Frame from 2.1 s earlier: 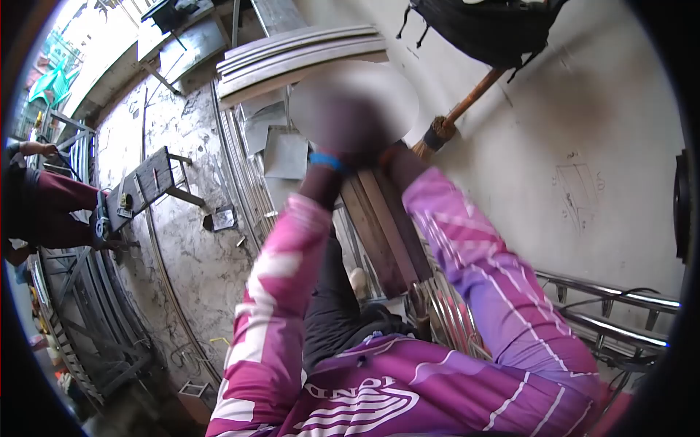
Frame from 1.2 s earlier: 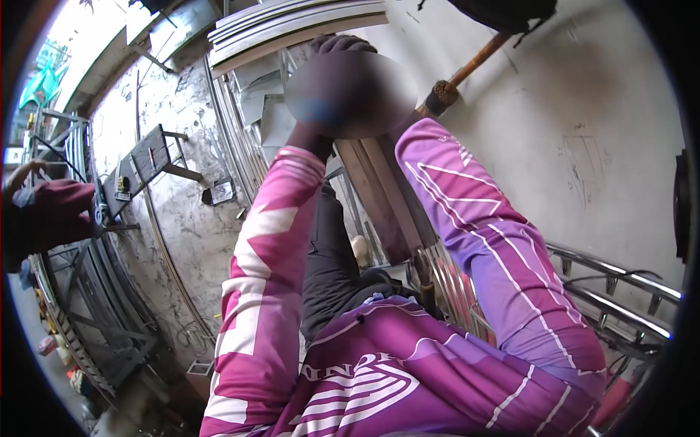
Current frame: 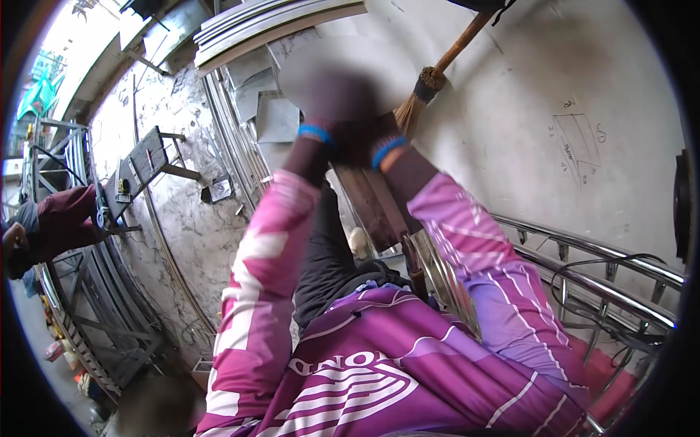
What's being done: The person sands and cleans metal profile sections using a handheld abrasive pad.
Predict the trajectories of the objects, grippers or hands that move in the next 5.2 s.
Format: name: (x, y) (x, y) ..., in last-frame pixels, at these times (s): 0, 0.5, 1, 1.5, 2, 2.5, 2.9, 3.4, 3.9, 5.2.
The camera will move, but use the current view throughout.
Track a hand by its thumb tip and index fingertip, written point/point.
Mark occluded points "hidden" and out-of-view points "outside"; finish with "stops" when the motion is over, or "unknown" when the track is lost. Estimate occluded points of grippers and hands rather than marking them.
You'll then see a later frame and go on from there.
left hand: (383, 101)/(379, 93) (362, 65)/(353, 47) (388, 136)/(378, 108) (399, 149)/(394, 114) (363, 58)/(338, 26) (388, 105)/(368, 62) (398, 122)/(382, 83) (363, 63)/(342, 32) (406, 157)/(402, 106) (395, 120)/(390, 91)
right hand: (327, 138)/(325, 102) (312, 109)/(315, 76) (329, 161)/(328, 114) (328, 168)/(329, 118) (307, 104)/(315, 67) (316, 130)/(323, 85) (330, 155)/(332, 103) (305, 102)/(313, 65) (348, 180)/(351, 133) (326, 137)/(325, 95)

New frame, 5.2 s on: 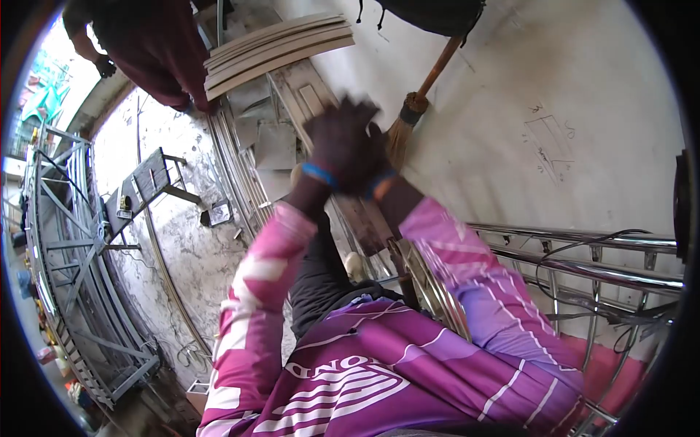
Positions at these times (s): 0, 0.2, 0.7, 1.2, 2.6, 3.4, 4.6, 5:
dark abrasive pad: hidden (350, 177) (293, 90) (343, 182) (304, 108) (291, 90) (334, 179) (336, 182)
left hand: (378, 137)/(374, 112) (414, 190)/(414, 174) (353, 63)/(349, 65) (415, 179)/(412, 172) (369, 90)/(367, 90) (351, 78)/(347, 72) (400, 152)/(396, 146) (342, 65)/(342, 67)
right hand: (320, 156)/(318, 117) (323, 170)/(322, 131) (306, 129)/(312, 101) (347, 211)/(345, 178) (314, 146)/(312, 115) (300, 125)/(303, 90) (344, 207)/(343, 167) (294, 131)/(303, 92)

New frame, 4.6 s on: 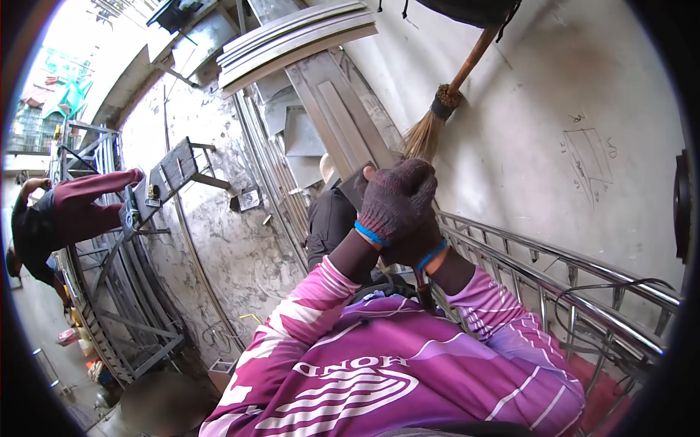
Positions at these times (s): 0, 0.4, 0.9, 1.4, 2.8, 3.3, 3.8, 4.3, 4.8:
dark abrasive pad: (353, 189) (355, 193) (358, 197) (307, 101) (332, 148) (363, 165) (392, 181) (366, 157) (367, 161)
left hand: (425, 163)/(422, 155) (362, 60)/(363, 62) (426, 198)/(427, 186) (372, 74)/(368, 73) (397, 132)/(399, 123) (397, 138)/(398, 126) (346, 207)/(334, 185) (356, 142)/(309, 124) (357, 145)/(313, 129)
right hand: (364, 217)/(364, 175) (314, 132)/(323, 89) (366, 211)/(371, 181) (321, 136)/(324, 97) (345, 176)/(352, 140) (358, 176)/(362, 149) (395, 192)/(390, 157) (363, 142)/(370, 111) (370, 144)/(375, 114)

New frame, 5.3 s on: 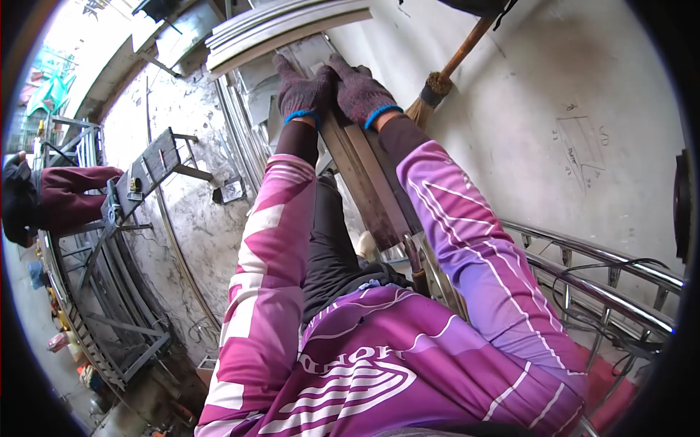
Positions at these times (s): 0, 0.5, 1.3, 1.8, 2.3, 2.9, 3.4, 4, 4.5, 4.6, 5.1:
dark abrasive pad: (331, 84) hidden hidden hidden hidden hidden hidden hidden hidden hidden (354, 144)
left hand: (329, 70)/(276, 64) (341, 95)/(295, 65) (319, 59)/(285, 46) (344, 109)/(312, 90) (330, 89)/(307, 57) (320, 62)/(311, 31) (372, 145)/(367, 101) (335, 87)/(320, 49) (327, 87)/(299, 56) (317, 63)/(275, 40) (350, 118)/(292, 105)
right hand: (341, 89)/(335, 59) (352, 125)/(342, 84) (327, 93)/(323, 58) (355, 152)/(347, 108) (337, 125)/(331, 82) (319, 91)/(318, 54) (367, 172)/(367, 130) (341, 112)/(332, 80) (338, 119)/(326, 82) (326, 95)/(313, 60) (364, 146)/(349, 112)

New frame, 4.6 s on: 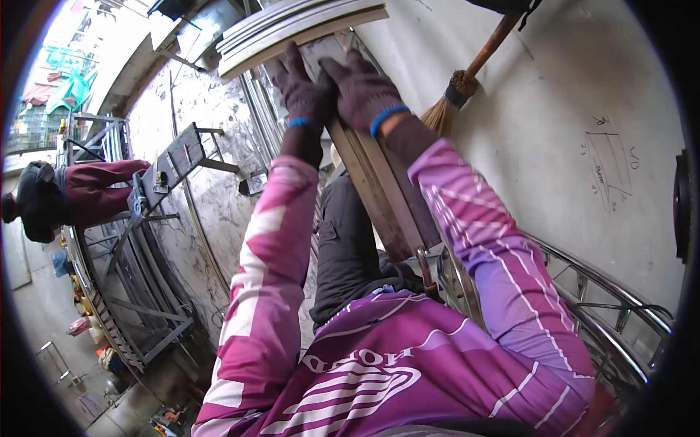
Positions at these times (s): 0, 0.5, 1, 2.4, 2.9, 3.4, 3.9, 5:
dark abrasive pad: hidden (371, 153) (401, 164) (397, 159) (348, 82) hidden hidden hidden
left hand: (332, 67)/(286, 44) (367, 127)/(308, 111) (380, 156)/(324, 131) (388, 170)/(335, 135) (342, 106)/(300, 84) (438, 174)/(431, 166) (381, 37)/(382, 38) (421, 117)/(420, 112)
right hand: (342, 100)/(327, 64) (382, 156)/(365, 121) (398, 165)/(412, 126) (395, 161)/(404, 123) (345, 82)/(352, 49) (384, 183)/(391, 153) (348, 96)/(356, 88) (375, 152)/(378, 129)

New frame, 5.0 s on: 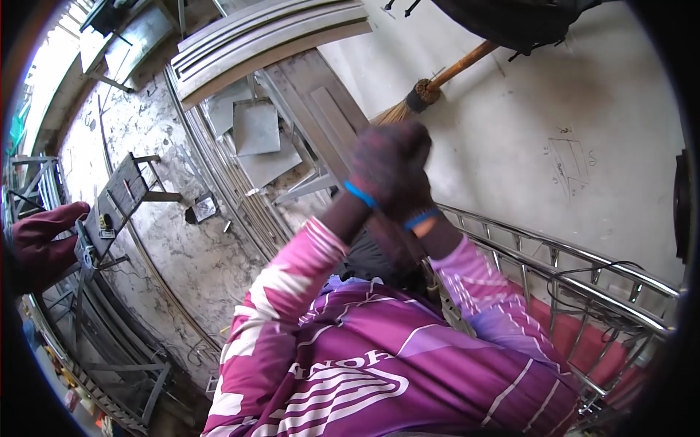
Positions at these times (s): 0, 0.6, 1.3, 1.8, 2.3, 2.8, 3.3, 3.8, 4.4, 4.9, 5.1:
left hand: (422, 141)/(418, 136) (367, 46)/(362, 46) (368, 54)/(365, 53) (448, 186)/(438, 183) (362, 43)/(356, 42) (433, 163)/(427, 158) (374, 54)/(368, 50) (416, 129)/(413, 119) (438, 176)/(432, 170) (359, 46)/(357, 47) (392, 94)/(387, 91)
right hand: (356, 171)/(357, 148) (321, 101)/(325, 88) (324, 106)/(328, 96) (386, 202)/(385, 177) (316, 99)/(325, 81) (378, 183)/(371, 160) (327, 115)/(329, 93) (376, 161)/(365, 142) (366, 181)/(359, 161) (320, 100)/(323, 91) (342, 135)/(340, 121)

